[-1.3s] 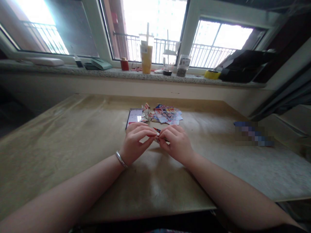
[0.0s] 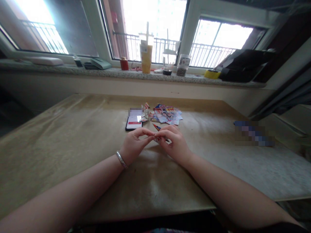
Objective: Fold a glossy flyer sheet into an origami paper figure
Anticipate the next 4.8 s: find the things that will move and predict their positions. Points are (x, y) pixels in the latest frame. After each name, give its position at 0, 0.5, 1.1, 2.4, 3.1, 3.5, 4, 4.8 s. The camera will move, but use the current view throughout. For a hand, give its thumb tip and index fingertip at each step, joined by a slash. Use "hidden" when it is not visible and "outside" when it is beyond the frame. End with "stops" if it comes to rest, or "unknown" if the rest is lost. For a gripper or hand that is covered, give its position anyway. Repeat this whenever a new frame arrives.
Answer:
red and white folded flyer paper: (158, 135) (156, 137) (155, 143) (159, 140) stops

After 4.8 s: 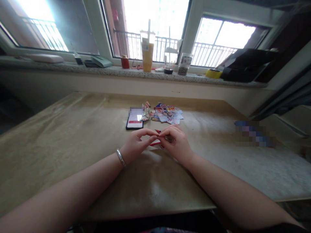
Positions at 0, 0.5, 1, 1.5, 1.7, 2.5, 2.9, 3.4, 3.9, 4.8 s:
red and white folded flyer paper: (159, 140) (158, 145) (158, 145) (159, 145) (162, 142) (162, 139) (157, 134) (156, 136) (155, 135) (154, 139)
left hand: (158, 138)/(158, 137) (154, 135)/(155, 137) (156, 136)/(156, 136) (155, 136)/(155, 133) (161, 148)/(158, 128) (159, 145)/(158, 126) (156, 136)/(153, 127) (154, 135)/(154, 133) (156, 138)/(154, 133) (157, 136)/(152, 125)
right hand: (158, 136)/(160, 139) (156, 138)/(158, 140) (157, 137)/(159, 137) (159, 135)/(160, 135) (162, 131)/(162, 132) (162, 130)/(164, 129) (161, 132)/(160, 131) (158, 133)/(159, 133) (157, 137)/(156, 135) (158, 135)/(154, 132)

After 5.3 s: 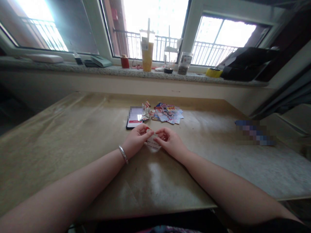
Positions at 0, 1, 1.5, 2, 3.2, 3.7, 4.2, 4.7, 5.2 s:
red and white folded flyer paper: (154, 139) (154, 135) (155, 133) (155, 132) (155, 131) (158, 131) stops
left hand: (156, 131)/(150, 133) (156, 134)/(152, 133) (158, 139)/(157, 137) (154, 133)/(153, 136) (148, 134)/(154, 131) (152, 132)/(154, 133) (155, 134)/(153, 133) (155, 134)/(151, 130) (159, 139)/(156, 133)
right hand: (154, 139)/(155, 135) (155, 142)/(156, 140) (157, 136)/(159, 140) (160, 134)/(161, 132) (161, 137)/(156, 132) (163, 135)/(158, 131) (158, 136)/(157, 135) stops

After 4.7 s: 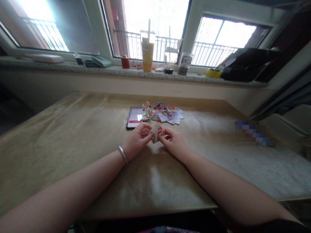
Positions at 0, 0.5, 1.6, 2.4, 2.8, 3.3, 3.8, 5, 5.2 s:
left hand: (155, 134)/(151, 130) (159, 140)/(156, 133) (154, 136)/(154, 129) (154, 140)/(157, 136) (154, 141)/(158, 136) (154, 141)/(158, 144) (151, 149)/(157, 150) (147, 145)/(156, 145) (149, 146)/(158, 145)
right hand: (157, 136)/(157, 136) (157, 136)/(158, 137) (158, 138)/(158, 135) (158, 140)/(155, 134) (159, 138)/(156, 132) (159, 136)/(157, 130) (158, 136)/(157, 129) (162, 145)/(159, 145) (161, 141)/(155, 140)

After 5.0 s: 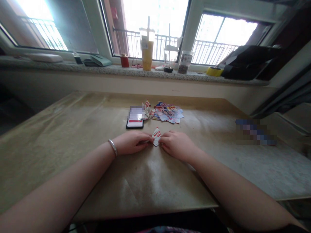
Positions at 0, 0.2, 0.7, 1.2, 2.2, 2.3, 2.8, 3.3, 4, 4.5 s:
left hand: (147, 144)/(156, 145) (148, 145)/(158, 144) (150, 144)/(157, 144) (148, 143)/(157, 140) (149, 142)/(155, 141) (149, 142)/(154, 142) (152, 149)/(160, 142) (151, 145)/(154, 145) (152, 140)/(151, 137) (151, 139)/(155, 127)
right hand: (162, 145)/(159, 144) (161, 140)/(155, 139) (164, 141)/(162, 144) (157, 141)/(153, 136) (163, 139)/(160, 141) (165, 139)/(163, 141) (160, 141)/(162, 136) (161, 140)/(164, 139) (160, 140)/(159, 135) (158, 141)/(160, 138)

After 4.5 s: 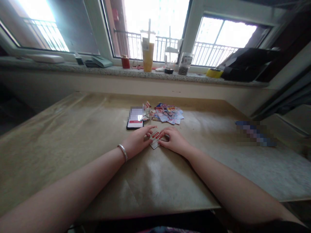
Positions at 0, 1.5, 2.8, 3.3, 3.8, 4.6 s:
red and white folded flyer paper: (155, 140) (156, 138) (157, 138) (160, 139) (157, 131) (158, 138)
left hand: (151, 140)/(156, 127) (152, 139)/(159, 140) (151, 143)/(152, 142) (152, 148)/(161, 143) stops
right hand: (158, 142)/(160, 139) (162, 140)/(156, 141) (159, 138)/(163, 137) (159, 141)/(161, 132) (165, 134)/(162, 129) (162, 142)/(158, 140)

